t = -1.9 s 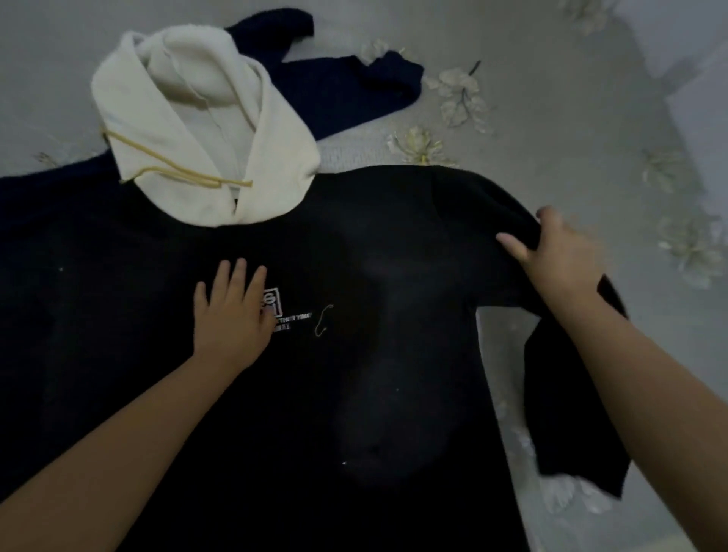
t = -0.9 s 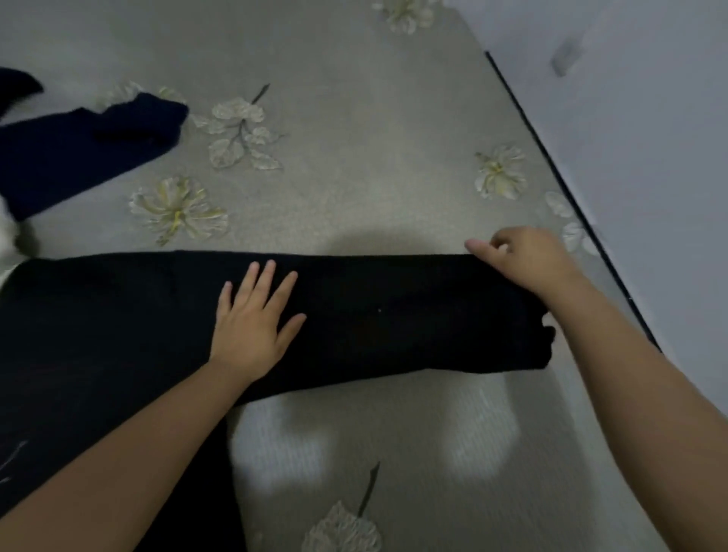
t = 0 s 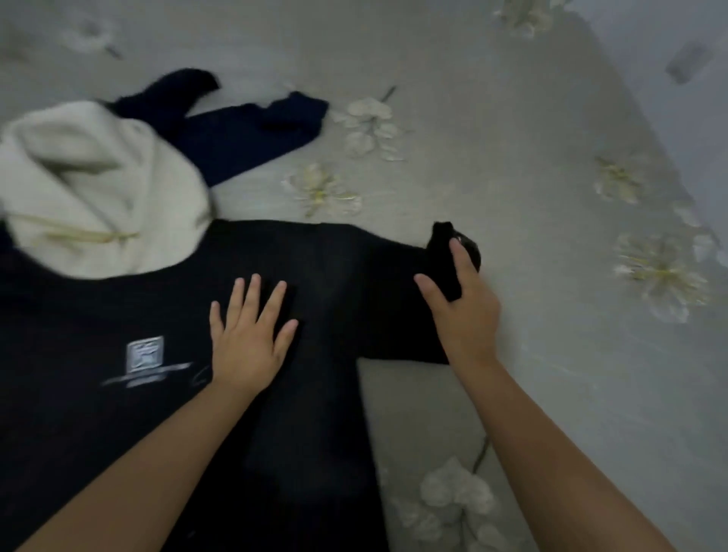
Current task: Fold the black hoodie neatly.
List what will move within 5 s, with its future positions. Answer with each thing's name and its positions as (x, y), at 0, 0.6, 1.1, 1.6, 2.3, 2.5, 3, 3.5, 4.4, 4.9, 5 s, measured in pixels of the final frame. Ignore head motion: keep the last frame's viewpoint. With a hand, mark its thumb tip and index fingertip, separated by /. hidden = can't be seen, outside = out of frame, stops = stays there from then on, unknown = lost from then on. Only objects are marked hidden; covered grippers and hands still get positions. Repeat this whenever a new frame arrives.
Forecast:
black hoodie with cream hood: (193, 398) (214, 396) (161, 384) (169, 365) (109, 341) (107, 356) (81, 379) (124, 378) (193, 409) (201, 400) (200, 389)
left hand: (299, 312)/(279, 292) outside outside outside outside outside outside outside (13, 391)/outside (24, 381)/outside (10, 343)/(10, 313)
right hand: (417, 271)/(451, 232) outside outside outside outside outside outside outside (180, 344)/(227, 310) (194, 299)/(268, 298) (183, 276)/(248, 256)

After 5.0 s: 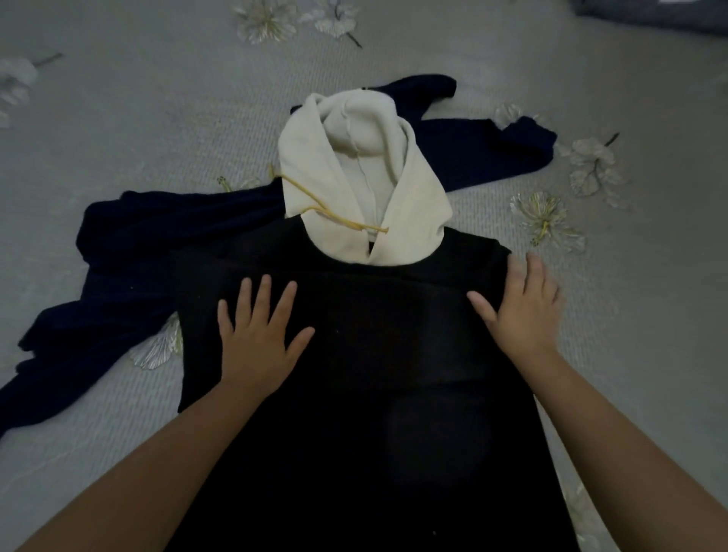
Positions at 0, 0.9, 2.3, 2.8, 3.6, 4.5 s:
black hoodie with cream hood: (358, 387) (358, 387) (365, 387) (369, 455) (373, 435) outside
left hand: (316, 316)/(289, 282) (324, 273)/(303, 234) (256, 260)/(230, 222) (400, 520)/(378, 426) outside outside
right hand: (463, 288)/(500, 279) (459, 276)/(473, 261) (411, 268)/(400, 231) (439, 463)/(436, 425) outside outside

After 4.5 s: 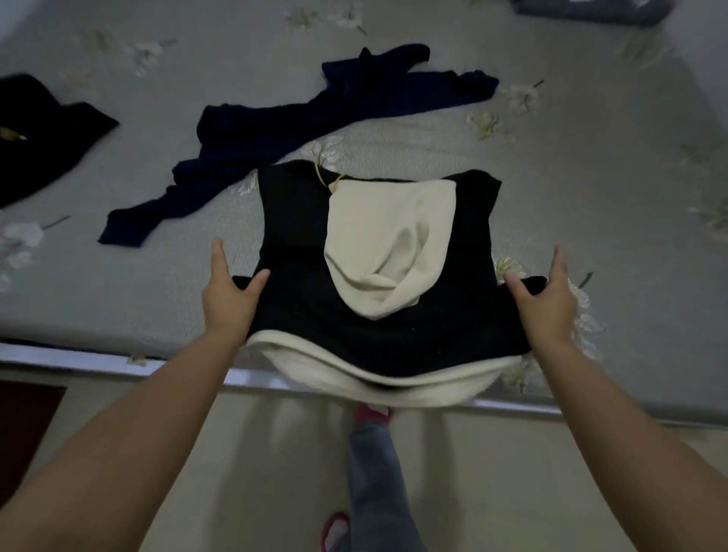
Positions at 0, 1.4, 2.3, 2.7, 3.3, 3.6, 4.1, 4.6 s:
black hoodie with cream hood: (381, 296) (382, 222) (633, 49) hidden hidden hidden hidden outside
left hand: (265, 267)/(214, 236) (288, 203)/(259, 182) (529, 5)/outside outside unknown
right hand: (510, 270)/(563, 243) (460, 213)/(485, 197) outside unknown

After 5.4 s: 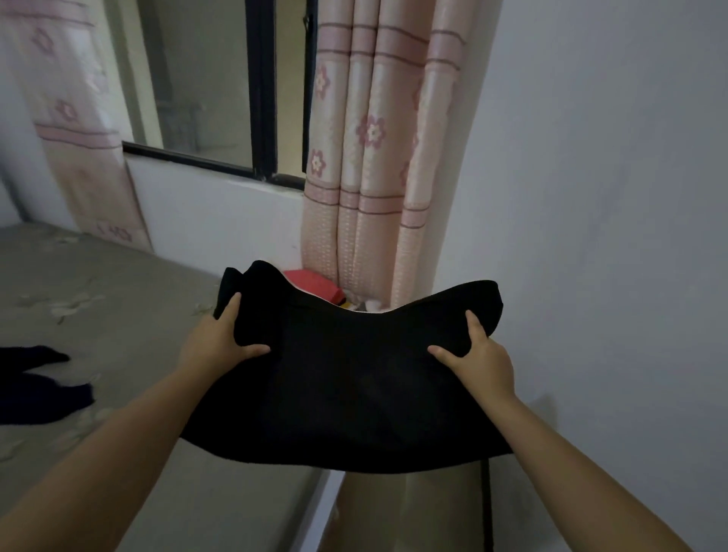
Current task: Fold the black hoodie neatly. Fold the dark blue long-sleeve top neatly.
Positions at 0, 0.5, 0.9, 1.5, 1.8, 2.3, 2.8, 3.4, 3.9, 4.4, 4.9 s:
black hoodie with cream hood: (353, 385) (312, 342) (301, 296) (259, 297) stops
dark blue long-sleeve top: (28, 393) (28, 393) (28, 393) (28, 393) (28, 393) (28, 393) (28, 393) outside (33, 433) (98, 448) (122, 454)
left hand: (270, 347)/(236, 290) (265, 290)/(250, 257) (266, 240)/(259, 216) (286, 285)/(277, 279) (222, 305)/(202, 298) (15, 446)/outside outside outside (68, 473)/(44, 461) (109, 464)/(102, 461) (110, 475)/(105, 452)
right hand: (429, 341)/(470, 303) (364, 295)/(385, 278) (339, 273)/(363, 266) (325, 292)/(333, 285) (263, 287)/(258, 276) (121, 353)/(113, 339) (52, 440)/(53, 414) (11, 432)/(15, 409) (159, 461)/(176, 480) (167, 435)/(167, 411) (185, 447)/(196, 440)

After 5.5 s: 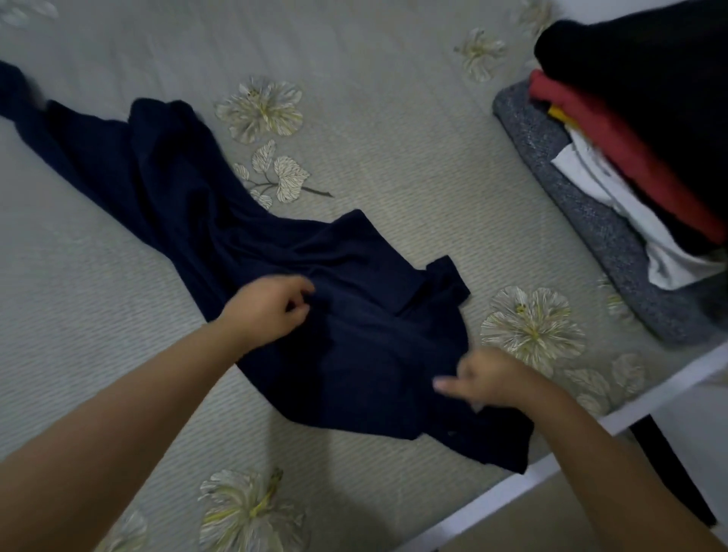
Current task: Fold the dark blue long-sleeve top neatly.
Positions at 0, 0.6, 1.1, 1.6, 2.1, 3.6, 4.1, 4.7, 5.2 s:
dark blue long-sleeve top: (307, 290) (302, 306) (282, 296) (289, 357) (294, 362) (361, 327) (359, 320) (349, 304) (365, 293)
left hand: (305, 302)/(312, 280) (276, 339)/(259, 345) (234, 279)/(187, 256) (235, 414)/(201, 442) (227, 331)/(193, 299) (357, 186)/(324, 148) (338, 229)/(312, 190) (255, 235)/(219, 233) (306, 212)/(288, 176)
right hand: (432, 376)/(474, 393) (431, 273)/(444, 292) (285, 259)/(290, 221) (365, 359)/(402, 334) (305, 277)/(315, 232) (434, 213)/(467, 176) (411, 218)/(442, 199) (393, 192)/(405, 177) (406, 161)/(396, 126)

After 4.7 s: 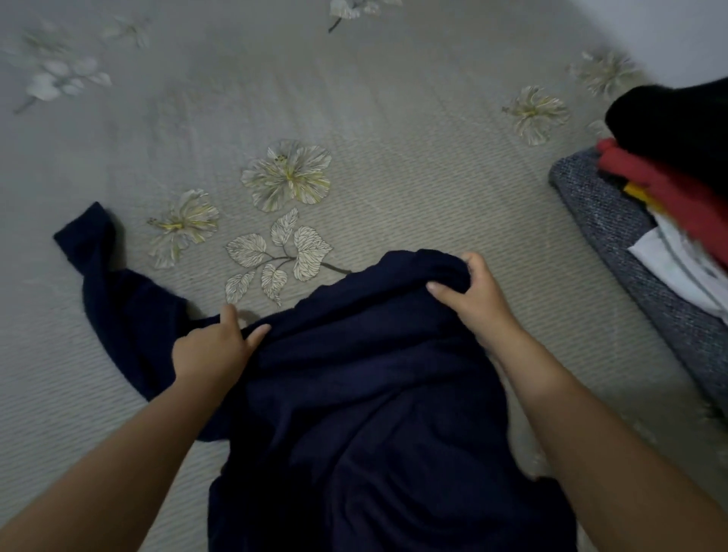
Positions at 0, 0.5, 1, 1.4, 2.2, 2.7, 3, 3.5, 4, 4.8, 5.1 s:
dark blue long-sleeve top: (364, 410) (383, 402) hidden hidden outside (158, 489) (192, 397) (137, 474) (158, 497) (220, 438) (228, 422)
left hand: (263, 320)/(225, 314) (320, 301)/(304, 258) unknown
right hand: (425, 283)/(440, 268) (443, 252)/(432, 211) unknown

